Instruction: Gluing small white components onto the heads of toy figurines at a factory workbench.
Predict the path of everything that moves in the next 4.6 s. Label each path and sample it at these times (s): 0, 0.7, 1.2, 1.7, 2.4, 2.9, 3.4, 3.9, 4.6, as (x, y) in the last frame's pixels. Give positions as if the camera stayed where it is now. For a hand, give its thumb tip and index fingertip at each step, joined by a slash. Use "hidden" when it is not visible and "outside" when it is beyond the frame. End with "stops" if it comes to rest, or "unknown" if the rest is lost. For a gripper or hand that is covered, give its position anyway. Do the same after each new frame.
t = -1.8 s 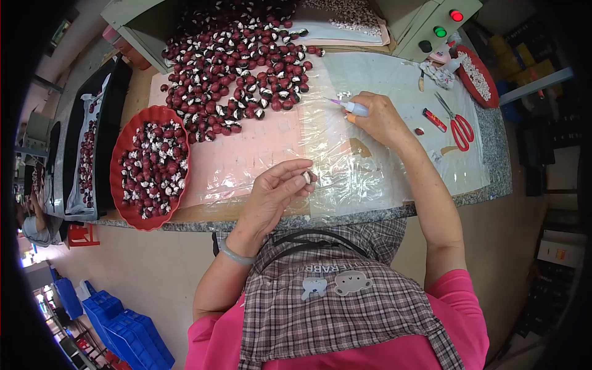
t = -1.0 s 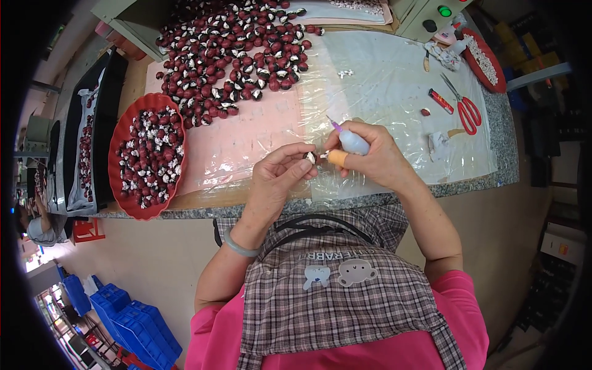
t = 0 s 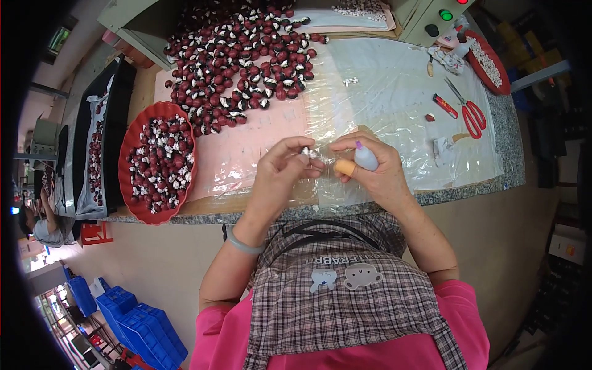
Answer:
glue bottle with purple nozzle: (365, 157) (380, 156) (387, 150) (391, 160) (383, 166) (386, 162) (386, 96) (365, 74) (366, 146)
maroon, black and white figurine: hidden (298, 106) (319, 154) (323, 163) (326, 166) (325, 164) (315, 160) stops
left hand: (307, 158)/(313, 142) (299, 110)/(302, 95) (307, 154)/(313, 141) (315, 164)/(324, 150) (321, 168)/(328, 154) (320, 168)/(328, 154) (310, 163)/(318, 148) (311, 164)/(320, 147) (316, 164)/(324, 150)
right hand: (337, 163)/(336, 152) (359, 163)/(364, 142) (382, 156)/(382, 134) (385, 164)/(394, 128) (374, 174)/(385, 140) (378, 168)/(388, 139) (372, 103)/(372, 88) (359, 81)/(359, 74) (343, 155)/(340, 149)

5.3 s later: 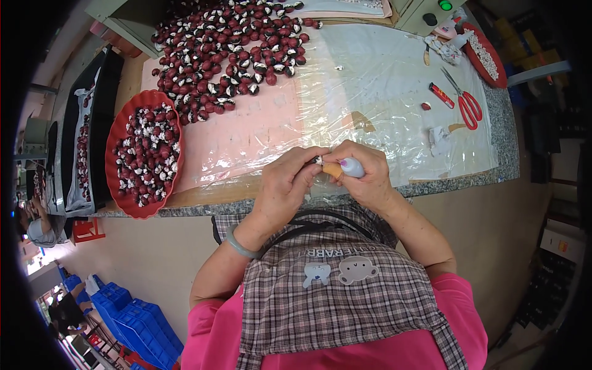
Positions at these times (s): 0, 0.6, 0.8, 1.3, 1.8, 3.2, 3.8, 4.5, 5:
glue bottle with purple nozzle: (351, 166) (368, 148) (370, 150) (372, 138) (391, 148) (389, 154) (359, 68) (363, 99) (351, 149)
maroon, black and white figurine: hidden hidden hidden (306, 135) (320, 158) (318, 159) (301, 154) (300, 152) (310, 156)
small white component: (339, 68) (339, 68) (339, 68) (339, 68) (339, 68) (339, 68) (339, 68) (336, 110) (318, 155)
left hand: (318, 166)/(323, 149) (284, 83)/(285, 67) (290, 80)/(291, 69) (296, 132)/(317, 129) (313, 154)/(326, 144) (311, 152)/(326, 152) (295, 152)/(311, 143) (297, 153)/(305, 139) (307, 160)/(315, 147)
right hand: (328, 167)/(329, 160) (345, 154)/(343, 141) (348, 154)/(346, 141) (372, 143)/(368, 128) (381, 155)/(390, 127) (380, 160)/(390, 133) (351, 75)/(352, 62) (343, 106)/(338, 106) (326, 157)/(324, 152)

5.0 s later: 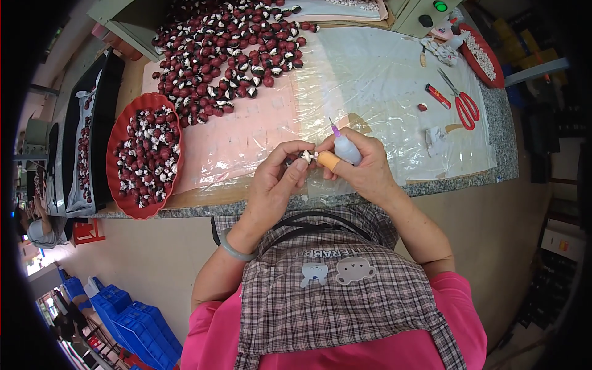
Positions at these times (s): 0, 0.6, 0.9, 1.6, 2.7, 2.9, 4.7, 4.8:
glue bottle with purple nozzle: (346, 149) (344, 168) (342, 169) (385, 140) (390, 78) (391, 82) (393, 104) (402, 103)
left hand: (303, 160)/(311, 147) (310, 167)/(316, 152) (308, 171)/(311, 157) (133, 158)/(132, 142) (169, 160)/(157, 147) (210, 143)/(211, 122) outside outside
right hand: (321, 157)/(320, 152) (323, 165)/(326, 159) (317, 168)/(320, 162) (363, 141)/(361, 129) (382, 91)/(384, 73) (378, 82)/(378, 66) (385, 101)/(384, 87) (389, 102)/(388, 89)

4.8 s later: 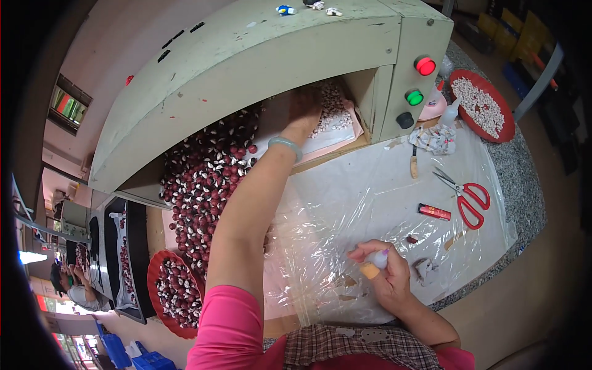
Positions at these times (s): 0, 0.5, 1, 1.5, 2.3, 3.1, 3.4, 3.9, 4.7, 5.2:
glue bottle with purple nozzle: (377, 260) (371, 265) (368, 270) (365, 275) (360, 275) (355, 279) (350, 279) (351, 280) (351, 281) (350, 285)
left hand: (314, 96)/(301, 83) (250, 91)/(249, 80) (253, 103)/(251, 91) (248, 145)/(245, 134) (259, 91)/(257, 78) (276, 86)/(273, 74) (270, 83)/(267, 71) (271, 85)/(268, 73) (264, 102)/(265, 92) (237, 191)/(241, 175)
right hand: (362, 264)/(362, 247) (354, 270)/(355, 253) (350, 277)/(350, 258) (347, 283)/(348, 264) (345, 278)/(345, 266) (343, 284)/(340, 267) (341, 285)/(338, 268) (340, 286)/(338, 270) (341, 285)/(340, 272) (342, 289)/(338, 275)

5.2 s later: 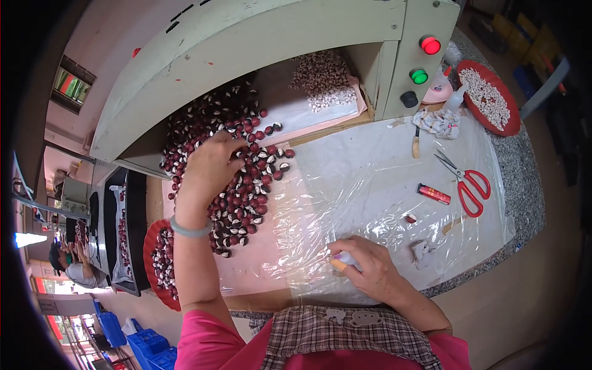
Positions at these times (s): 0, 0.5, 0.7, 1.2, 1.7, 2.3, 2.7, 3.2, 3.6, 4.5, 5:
glue bottle with purple nozzle: (346, 258) (347, 255) (347, 254) (345, 252) (356, 246) (387, 208) (387, 211) (383, 212) (346, 235) (356, 240) (362, 235)
handful of small white components: hidden hidden hidden hidden hidden (336, 208) (333, 221) (321, 237) stops
left hand: (241, 157)/(246, 143) (341, 85)/(319, 56) (348, 74)/(340, 53) (343, 66)/(344, 57) (322, 49)/(323, 46) (347, 206)/(346, 201) (343, 236)/(342, 231) (311, 220)/(318, 203) (308, 225)/(314, 211) (299, 143)/(291, 124) (254, 174)/(254, 171)
right hand: (338, 262)/(335, 246) (337, 258)/(337, 244) (339, 259)/(335, 241) (342, 259)/(335, 240) (346, 249)/(345, 235) (371, 205)/(371, 194) (370, 209)/(371, 198) (365, 210)/(366, 200) (331, 239)/(332, 226) (340, 243)/(338, 230) (346, 237)/(343, 225)

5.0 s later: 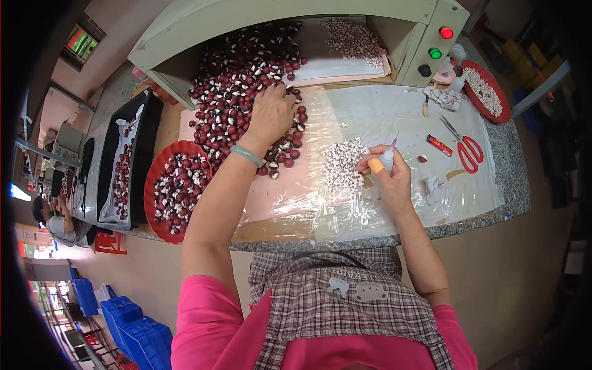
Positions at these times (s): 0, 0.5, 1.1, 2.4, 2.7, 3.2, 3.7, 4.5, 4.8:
glue bottle with purple nozzle: (387, 160) (384, 158) (373, 182) (368, 221) (367, 221) (363, 224) (405, 198) (365, 196) (367, 194)
left hand: (289, 106)/(289, 104) (262, 137)/(269, 127) (278, 187)/(282, 174) (314, 222)/(322, 209) (315, 223)/(323, 210) (318, 224)/(326, 211) (308, 219)/(315, 206) unknown
right hand: (374, 159)/(370, 151) (370, 158)/(367, 149) (366, 185)/(365, 167) (364, 225)/(376, 192) (363, 225)/(374, 192) (355, 230)/(367, 199) (395, 208)/(407, 184) (365, 200)/(354, 187) (363, 195)/(354, 186)

